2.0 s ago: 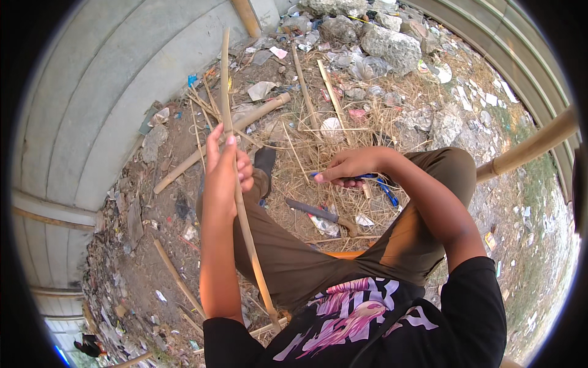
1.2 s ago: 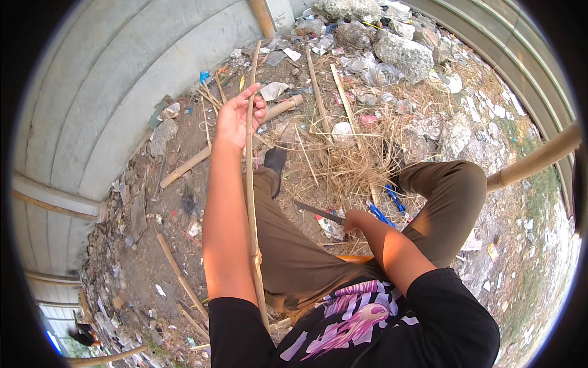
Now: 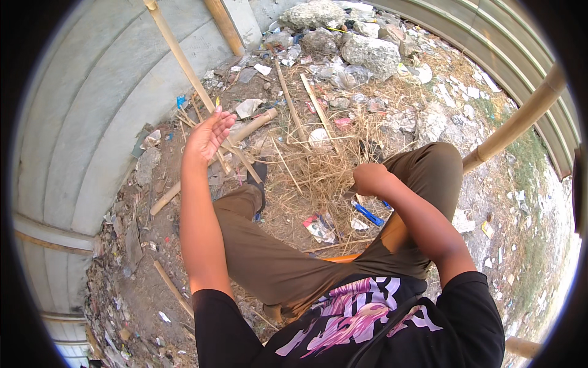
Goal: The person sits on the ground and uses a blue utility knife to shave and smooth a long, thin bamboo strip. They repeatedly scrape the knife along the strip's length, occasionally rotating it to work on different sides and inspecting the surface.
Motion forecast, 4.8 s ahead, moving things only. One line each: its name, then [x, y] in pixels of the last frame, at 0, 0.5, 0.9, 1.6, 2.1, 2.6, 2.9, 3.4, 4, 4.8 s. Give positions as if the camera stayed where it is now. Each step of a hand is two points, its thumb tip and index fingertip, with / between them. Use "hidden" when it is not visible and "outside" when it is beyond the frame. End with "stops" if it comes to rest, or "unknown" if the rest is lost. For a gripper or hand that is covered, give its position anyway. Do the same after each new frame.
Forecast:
long thin bamboo strip: [198, 85] [247, 115] [211, 90] [208, 109] [202, 129] [198, 132] [202, 126] [205, 127] [204, 129] [199, 131]
dark machete with wooden handle: [353, 190] [349, 115] [329, 146] [302, 145] [285, 179] [282, 169] [302, 202] [300, 194] [288, 179] [314, 212]
left hand: [217, 110]/[225, 113] [252, 110]/[253, 96] [228, 100]/[230, 107] [212, 104]/[228, 128] [199, 131]/[224, 147] [198, 134]/[222, 151] [203, 130]/[225, 148] [208, 132]/[229, 149] [208, 136]/[230, 152] [201, 132]/[223, 150]
right hand: [360, 191]/[362, 186] [354, 153]/[360, 158] [333, 174]/[338, 182] [305, 188]/[306, 192] [298, 217]/[307, 224] [294, 208]/[299, 216] [306, 224]/[313, 229] [304, 216]/[311, 220] [302, 211]/[311, 215] [316, 227]/[321, 231]

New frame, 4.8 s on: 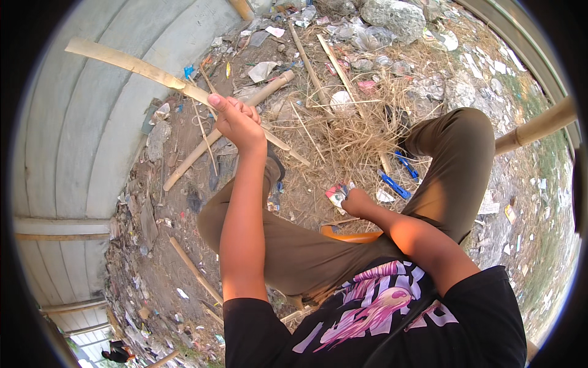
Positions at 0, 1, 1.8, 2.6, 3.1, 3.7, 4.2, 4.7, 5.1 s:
long thin bamboo strip: [204, 98] [201, 102] [184, 130] [224, 145] [218, 127] [232, 29] outside [164, 33] [264, 169]
blue utility knife: [395, 187] [395, 187] [395, 187] [400, 191] [393, 150] [368, 69] [396, 45] [390, 40] [358, 10]
dark machete with wooden handle: [338, 182] [315, 164] [340, 187] [345, 193] stops
left hand: [206, 99]/[234, 117] [201, 101]/[229, 117] [131, 137]/[172, 130] [146, 132]/[177, 126] [141, 115]/[176, 107] outside/[241, 12] unknown
right hand: [340, 198]/[345, 202] [324, 188]/[333, 190] [341, 197]/[347, 200] [382, 188]/[391, 178] [382, 188]/[387, 178] [361, 80]/[372, 82] [389, 22]/[380, 25] [389, 15]/[372, 31] [349, 22]/[355, 33]

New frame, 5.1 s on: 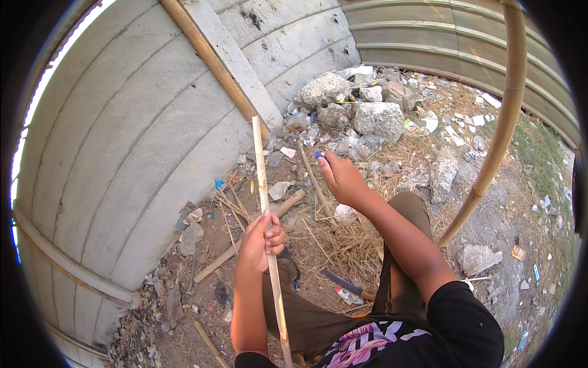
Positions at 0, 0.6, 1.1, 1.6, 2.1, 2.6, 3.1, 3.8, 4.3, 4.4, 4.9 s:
long thin bamboo strip: [274, 262] [296, 253] [319, 253] [316, 264] [307, 265] [335, 267] [311, 266] [308, 266] [309, 264] [309, 264] [325, 265]
blue utility knife: [321, 157] [304, 205] [325, 164] [323, 190] [315, 238] [342, 167] [320, 226] [315, 235] [317, 230] [316, 229] [330, 178]
left hand: [268, 210]/[273, 220] [291, 244]/[299, 257] [316, 258]/[323, 272] [314, 270]/[321, 283] [304, 270]/[312, 284] [330, 279]/[336, 294] [310, 273]/[318, 285] [308, 272]/[316, 285] [308, 272]/[317, 286] [308, 273]/[317, 286] [324, 277]/[331, 292]
right hand: [320, 163]/[329, 167] [305, 212]/[317, 202] [324, 169]/[338, 167] [326, 192]/[337, 192] [315, 249]/[330, 235] [341, 173]/[353, 177] [320, 237]/[332, 233] [317, 248]/[332, 238] [318, 243]/[335, 231] [318, 242]/[335, 230] [331, 185]/[346, 182]

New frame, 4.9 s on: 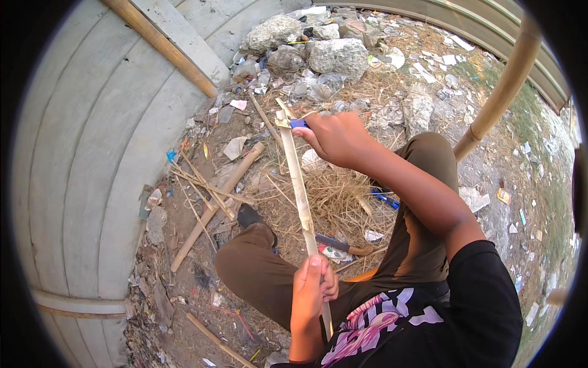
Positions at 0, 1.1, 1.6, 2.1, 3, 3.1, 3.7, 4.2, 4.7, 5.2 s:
long thin bamboo strip: [310, 239] [311, 241] [318, 238] [365, 245] [306, 244] [304, 244] [311, 248] [318, 247] [304, 253] [311, 252]
blue utility knife: [299, 124] [305, 157] [312, 128] [332, 85] [304, 205] [300, 203] [301, 161] [314, 149] [303, 206] [307, 182]
left hand: [312, 255]/[323, 271] [310, 262]/[321, 281] [317, 265]/[328, 284] [354, 277]/[358, 294] [305, 254]/[309, 238] [305, 253]/[308, 238] [313, 258]/[315, 243] [317, 263]/[325, 257] [306, 267]/[318, 272] [312, 272]/[323, 281]
right hand: [298, 134]/[316, 127] [303, 172]/[320, 160] [310, 141]/[327, 135] [329, 93]/[344, 105] [306, 215]/[326, 201] [302, 214]/[324, 199] [303, 167]/[325, 160] [313, 148]/[326, 160] [304, 211]/[320, 199] [308, 188]/[324, 179]

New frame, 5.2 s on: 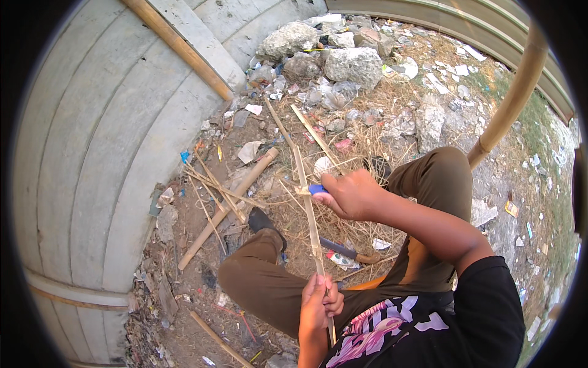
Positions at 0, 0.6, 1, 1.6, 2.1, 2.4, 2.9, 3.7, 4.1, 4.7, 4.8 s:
long thin bamboo strip: [318, 258] [310, 260] [304, 261] [325, 256] [323, 257] [316, 263] [331, 266] [336, 268] [338, 267] [332, 270] [335, 271]
blue utility knife: [317, 190] [338, 121] [310, 239] [320, 153] [318, 195] [315, 227] [325, 165] [336, 199] [360, 121] [331, 217] [330, 197]
left hand: [318, 276]/[328, 286] [312, 278]/[324, 287] [304, 274]/[317, 282] [327, 279]/[337, 290] [318, 268]/[333, 272] [313, 268]/[324, 272] [330, 274]/[339, 275] [338, 278]/[344, 278] [339, 280]/[344, 282] stops
right hand: [318, 196]/[334, 187] [336, 129]/[344, 142] [310, 248]/[324, 231] [321, 156]/[343, 154] [317, 198]/[332, 194] [315, 234]/[333, 221] [327, 169]/[346, 168] [336, 204]/[354, 196] [347, 137]/[366, 142] [332, 221]/[352, 212] [330, 206]/[351, 198]

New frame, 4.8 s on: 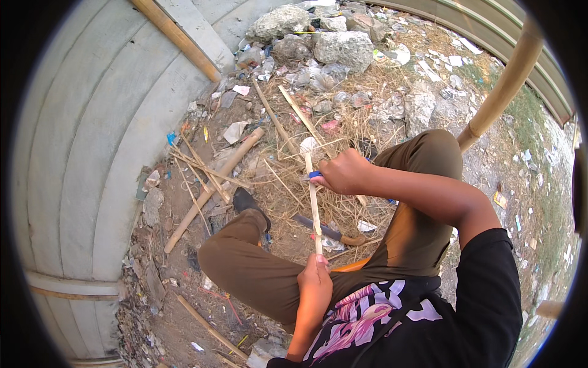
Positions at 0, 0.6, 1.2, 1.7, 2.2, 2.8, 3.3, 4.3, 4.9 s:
long thin bamboo strip: [319, 250] [284, 219] [286, 212] [286, 223] [290, 222] [302, 224] [296, 227] [280, 190] [273, 194]
blue utility knife: [315, 175] [307, 153] [298, 182] [338, 68] [296, 192] [316, 101] [301, 188] [301, 110] [311, 75]
left hand: [320, 258]/[325, 265] [286, 229]/[302, 235] [289, 219]/[287, 207] [289, 227]/[294, 217] [286, 223]/[296, 229] [300, 229]/[308, 237] [300, 231]/[302, 235] [275, 180]/[290, 177] [267, 188]/[278, 178]
right hand: [315, 183]/[336, 176] [308, 158]/[317, 162] [300, 191]/[317, 176] [331, 81]/[346, 95] [299, 200]/[317, 186] [316, 105]/[337, 112] [303, 192]/[319, 181] [297, 111]/[297, 129] [309, 81]/[321, 97]

